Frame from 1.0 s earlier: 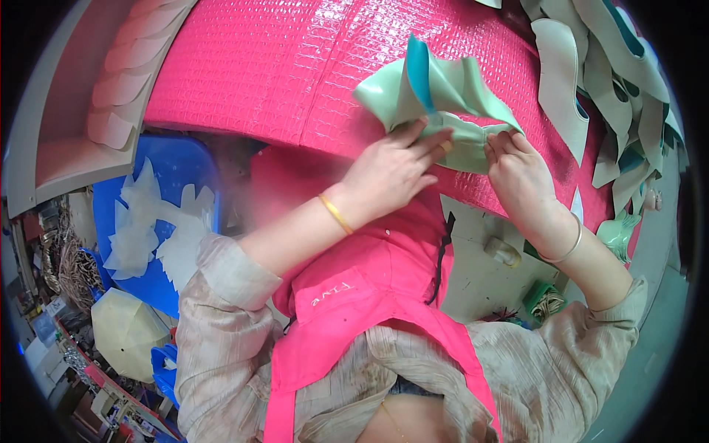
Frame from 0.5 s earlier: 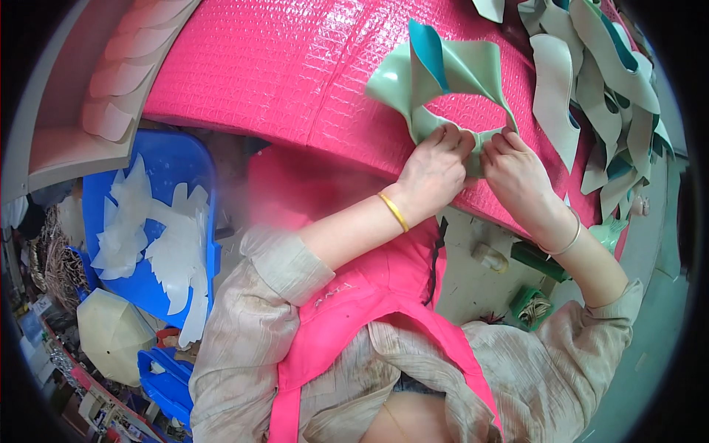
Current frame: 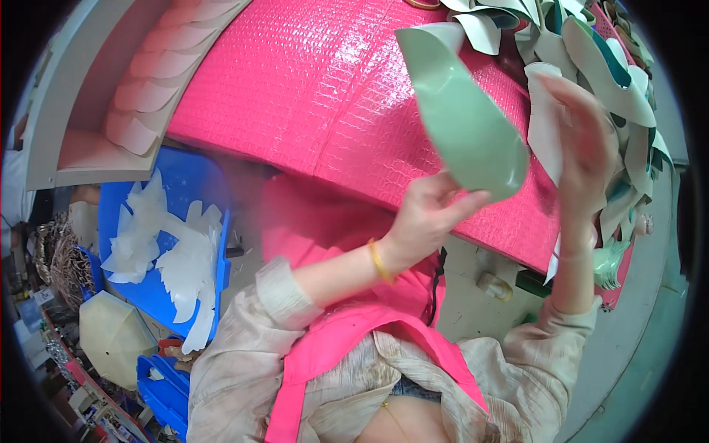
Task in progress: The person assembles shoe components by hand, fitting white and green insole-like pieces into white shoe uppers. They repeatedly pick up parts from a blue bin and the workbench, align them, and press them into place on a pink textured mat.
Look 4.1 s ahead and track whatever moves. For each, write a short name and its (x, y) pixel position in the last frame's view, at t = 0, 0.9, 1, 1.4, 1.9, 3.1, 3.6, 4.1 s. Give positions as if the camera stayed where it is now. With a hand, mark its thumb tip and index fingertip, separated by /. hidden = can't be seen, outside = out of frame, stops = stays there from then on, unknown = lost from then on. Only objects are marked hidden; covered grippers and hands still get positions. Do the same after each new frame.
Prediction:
white shoe upper with green lining and teal tongue: (465, 116) (431, 103) (430, 113) (423, 118) (427, 141) (427, 145) (443, 139) (447, 138)
left hand: (479, 190)/(489, 174) (414, 61)/(396, 62) (411, 79)/(396, 71) (377, 144)/(374, 114) (378, 153)/(373, 139) (399, 200)/(397, 167) (413, 169)/(420, 138) (425, 165)/(429, 142)
right hand: (551, 106)/(552, 82) (471, 130)/(469, 124) (480, 123)/(472, 120) (461, 119)/(448, 110) (453, 146)/(451, 133) (400, 139)/(397, 127) (426, 127)/(422, 111) (434, 127)/(448, 121)

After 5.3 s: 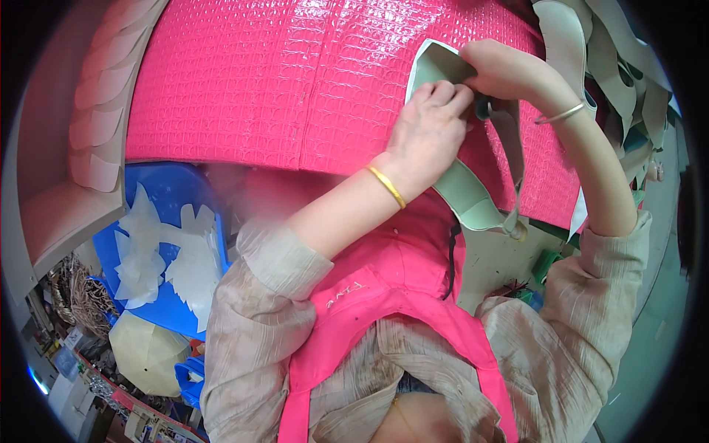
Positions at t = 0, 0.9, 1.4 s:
white shoe upper with green lining and teal tongue: (454, 75) (497, 117) (450, 94)
left hand: (462, 131)/(462, 109) (514, 109)/(513, 97) (436, 149)/(443, 123)
right hand: (468, 79)/(471, 65) (506, 158)/(499, 135) (474, 116)/(474, 105)

